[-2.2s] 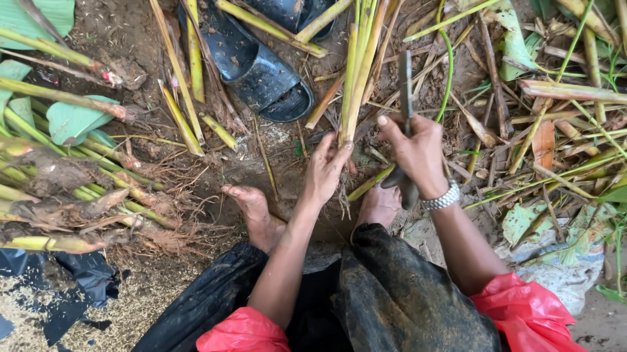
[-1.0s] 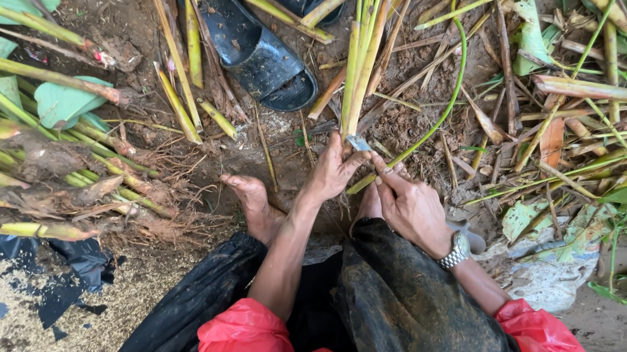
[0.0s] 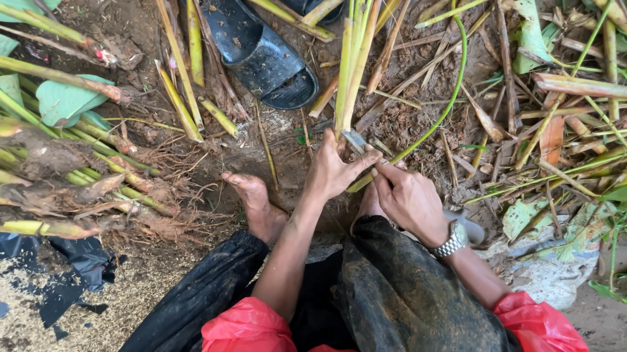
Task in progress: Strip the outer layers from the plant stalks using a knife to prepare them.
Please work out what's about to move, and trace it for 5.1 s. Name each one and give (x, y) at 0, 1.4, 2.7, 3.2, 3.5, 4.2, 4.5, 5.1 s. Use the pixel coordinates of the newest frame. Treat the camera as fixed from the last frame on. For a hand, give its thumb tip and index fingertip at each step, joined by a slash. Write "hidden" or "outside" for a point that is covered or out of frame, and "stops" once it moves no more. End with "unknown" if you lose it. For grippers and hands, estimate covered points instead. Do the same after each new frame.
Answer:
large knife with dark handle: (409, 188) (426, 192) (421, 86) (569, 92) (410, 160) (405, 186) (403, 185) (407, 190)
green plant stalk: (351, 73) (344, 78) (353, 63) (340, 64) (340, 67) (341, 72) (339, 73) (333, 76)
left hand: (370, 149)/(344, 140) (350, 147)/(343, 157) (349, 135)/(333, 126) (333, 134)/(320, 135) (342, 139)/(339, 145) (373, 159)/(356, 129) (364, 157)/(352, 127) (364, 167)/(351, 138)
right hand: (378, 180)/(370, 166) (377, 177)/(357, 142) (396, 82)/(399, 90) (610, 68)/(542, 75) (393, 146)/(387, 125) (374, 176)/(365, 153) (373, 178)/(364, 153) (371, 185)/(363, 163)

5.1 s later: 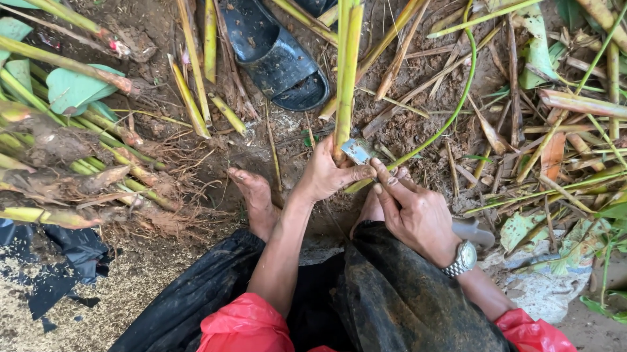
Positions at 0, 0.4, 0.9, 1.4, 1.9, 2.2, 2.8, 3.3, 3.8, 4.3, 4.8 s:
large knife with dark handle: (413, 196) (413, 194) (416, 196) (406, 194) (395, 197) (389, 196) (404, 193) (414, 192) (416, 193) (410, 46) (432, 49)
green plant stalk: (346, 80) (345, 80) (343, 78) (347, 80) (362, 79) (363, 80) (331, 68) (334, 75) (329, 74) (362, 66) (370, 62)
green outer stalk layer: hidden hidden hidden hidden hidden hidden hidden hidden hidden (363, 72) (390, 78)
left hand: (371, 172)/(360, 143) (366, 169)/(360, 138) (370, 171)/(364, 142) (372, 162)/(358, 149) (364, 157)/(342, 143) (364, 156)/(340, 143) (348, 134)/(339, 132) (364, 153)/(344, 156) (359, 146)/(343, 163) (359, 145)/(352, 149) (356, 148)/(345, 142)
right hand: (378, 189)/(372, 167) (378, 188)/(369, 161) (381, 189)/(373, 165) (383, 187)/(376, 163) (378, 180)/(370, 161) (375, 179)/(366, 164) (374, 172)/(369, 153) (375, 178)/(371, 157) (372, 175)/(369, 154) (372, 45)/(390, 45) (407, 49)/(406, 70)

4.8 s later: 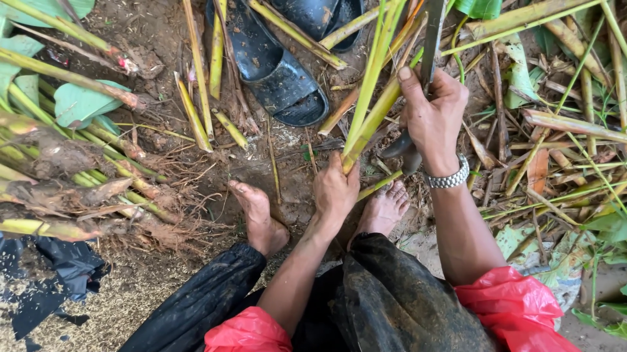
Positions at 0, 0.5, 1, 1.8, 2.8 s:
large knife with dark handle: (427, 73) (433, 80) (445, 130) (415, 216) (412, 216)
green plant stalk: (368, 83) (357, 77) (345, 78) (360, 89) (367, 94)
green outer stalk layer: (388, 98) (392, 102) (410, 126) (415, 113) (416, 115)
left hand: (355, 163)/(345, 157) (352, 160)/(346, 161) (345, 156)/(343, 160) (375, 177)/(355, 161) (375, 173)/(357, 169)
right hand: (405, 72)/(404, 91) (408, 84)/(401, 93) (435, 117)/(426, 129) (395, 202)/(387, 180) (388, 200)/(381, 178)

